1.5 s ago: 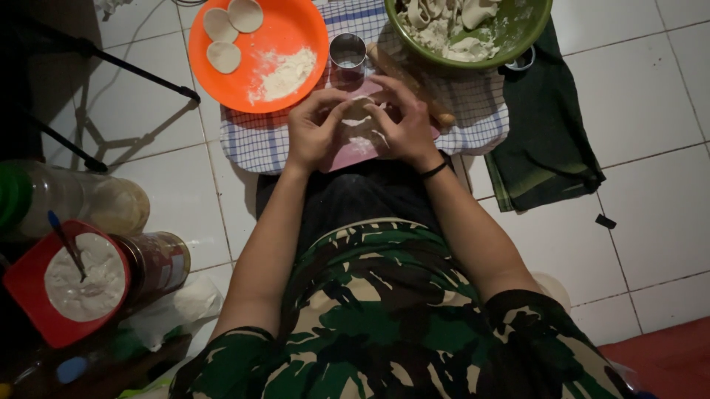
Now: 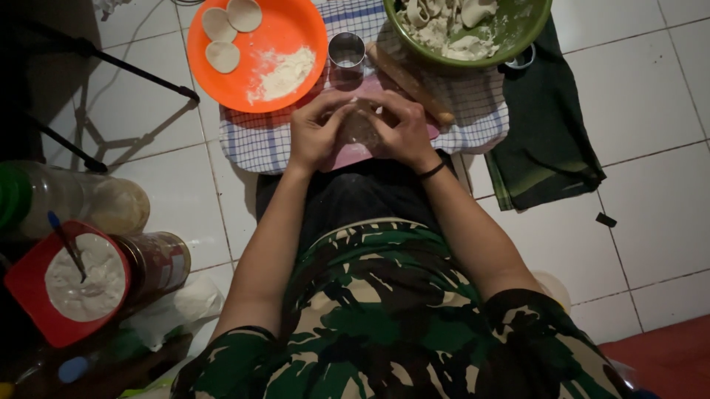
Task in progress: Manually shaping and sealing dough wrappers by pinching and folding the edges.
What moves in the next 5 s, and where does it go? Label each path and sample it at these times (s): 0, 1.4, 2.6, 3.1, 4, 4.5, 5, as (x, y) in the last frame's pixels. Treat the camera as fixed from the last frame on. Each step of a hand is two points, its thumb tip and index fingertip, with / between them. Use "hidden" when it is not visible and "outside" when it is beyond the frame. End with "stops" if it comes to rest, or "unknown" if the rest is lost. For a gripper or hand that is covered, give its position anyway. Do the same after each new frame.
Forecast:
left hand: (354, 107)/(353, 94) (359, 114)/(357, 110) (361, 114)/(356, 98) (342, 99)/(340, 91) (355, 109)/(349, 101) (349, 108)/(349, 103) (358, 114)/(354, 106)

